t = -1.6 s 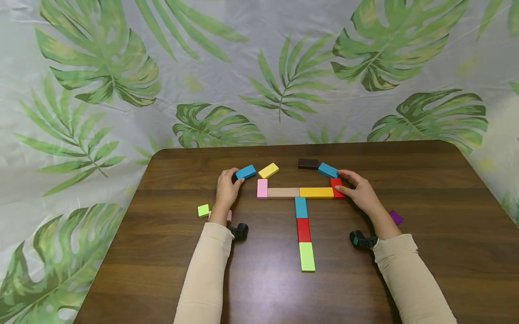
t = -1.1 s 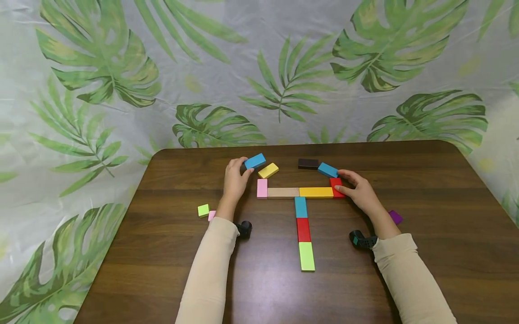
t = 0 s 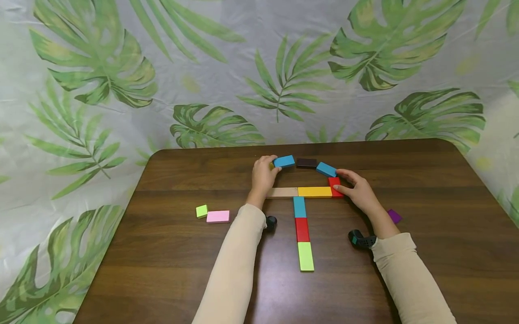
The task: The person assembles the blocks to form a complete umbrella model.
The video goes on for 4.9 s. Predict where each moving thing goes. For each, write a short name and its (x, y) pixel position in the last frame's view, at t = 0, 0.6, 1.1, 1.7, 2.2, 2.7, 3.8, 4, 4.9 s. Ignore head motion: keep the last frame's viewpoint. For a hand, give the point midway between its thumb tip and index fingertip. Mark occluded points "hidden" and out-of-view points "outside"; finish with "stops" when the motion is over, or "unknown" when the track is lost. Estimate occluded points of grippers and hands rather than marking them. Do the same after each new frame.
left hand: (283, 162) (284, 163) (285, 164) (284, 165) (282, 166) (282, 165) (267, 180) (265, 188) (254, 181)

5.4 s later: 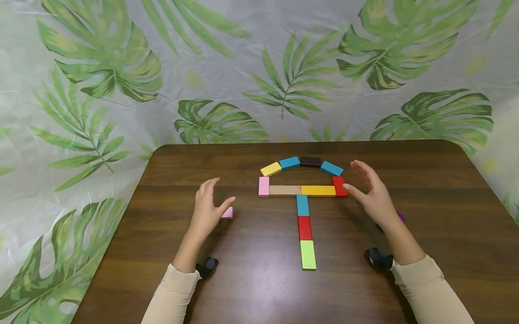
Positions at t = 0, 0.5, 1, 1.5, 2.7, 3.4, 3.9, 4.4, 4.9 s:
pink rectangular block: (227, 212) (227, 212) (223, 213) (224, 213) (234, 216) (262, 245) (274, 260) (279, 269) (281, 275)
purple rectangular block: (402, 218) (402, 218) (402, 218) (391, 221) (384, 216) (357, 241) (329, 266) (315, 285) (312, 290)
left hand: (231, 188) (224, 205) (228, 213) (230, 211) (240, 215) (267, 243) (278, 258) (284, 268) (285, 273)
right hand: (350, 174) (376, 191) (392, 206) (392, 213) (383, 214) (355, 240) (327, 265) (311, 283) (308, 290)

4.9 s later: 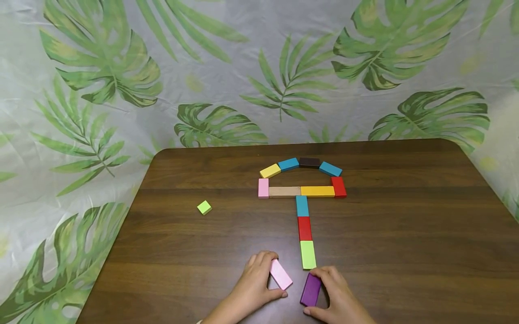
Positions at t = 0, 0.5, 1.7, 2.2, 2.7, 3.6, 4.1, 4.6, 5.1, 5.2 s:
left hand: (286, 274) (285, 270) (287, 272) (288, 271) (283, 260) (235, 214) (214, 206) stops
right hand: (308, 290) (310, 288) (306, 285) (306, 281) stops

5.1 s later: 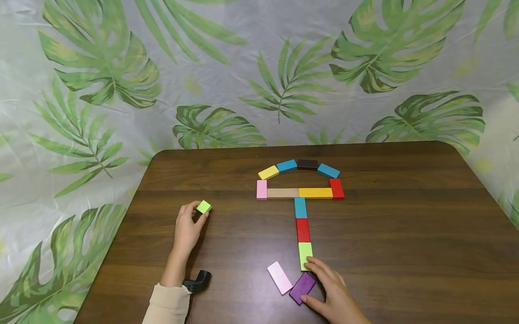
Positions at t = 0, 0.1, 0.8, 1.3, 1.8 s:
small lime green square block: (204, 207) (204, 206) (232, 213) (256, 229) (265, 247)
left hand: (209, 208) (210, 207) (236, 215) (260, 229) (270, 246)

